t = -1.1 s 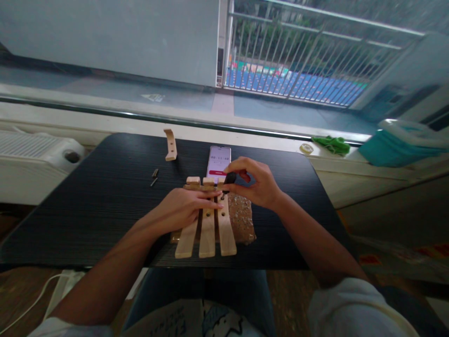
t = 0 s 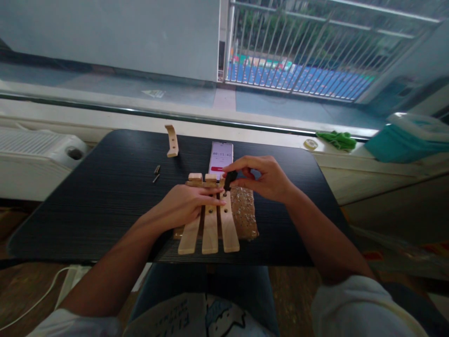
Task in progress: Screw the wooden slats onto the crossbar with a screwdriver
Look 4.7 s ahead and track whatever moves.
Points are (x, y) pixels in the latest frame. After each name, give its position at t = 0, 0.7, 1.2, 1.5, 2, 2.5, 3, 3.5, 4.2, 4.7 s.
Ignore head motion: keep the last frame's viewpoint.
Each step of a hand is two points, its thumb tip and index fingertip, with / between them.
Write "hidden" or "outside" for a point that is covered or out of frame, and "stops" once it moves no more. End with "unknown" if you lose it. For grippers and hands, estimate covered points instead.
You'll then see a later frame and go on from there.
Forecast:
right hand: (228, 184)/(222, 174) (225, 180)/(230, 171) (227, 184)/(217, 171) (232, 182)/(220, 176) (228, 183)/(226, 172) (225, 181)/(231, 173) (232, 182)/(225, 173) (227, 183)/(221, 172) (223, 178)/(227, 168) (225, 174)/(231, 166)

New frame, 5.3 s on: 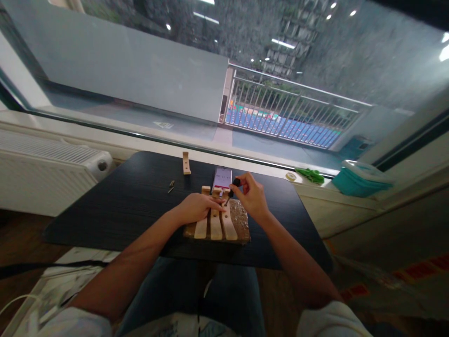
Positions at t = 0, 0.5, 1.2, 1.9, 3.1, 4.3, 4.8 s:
black-handled screwdriver: (234, 189) (245, 186) (249, 189) (252, 188) stops
small metal screw: (170, 190) (170, 190) (170, 190) (170, 190) (167, 184) (204, 198) (229, 208)
left hand: (207, 207)/(226, 211) (206, 208)/(225, 211) (201, 201)/(201, 213) (170, 176)/(175, 178) (164, 187)/(161, 185) (199, 196)/(201, 195) (227, 205)/(229, 210)
right hand: (230, 186)/(236, 182) (254, 178)/(256, 173) (258, 182)/(257, 178) (261, 181)/(261, 177) stops

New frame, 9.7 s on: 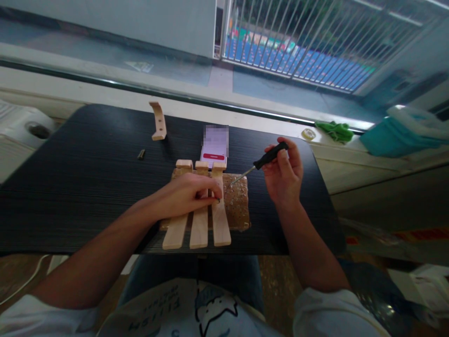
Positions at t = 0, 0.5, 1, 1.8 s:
black-handled screwdriver: (261, 162) (261, 162) (259, 166) (239, 187)
right hand: (279, 152)/(277, 141) (279, 152)/(280, 140) (279, 154)/(275, 141) (250, 186)/(252, 168)

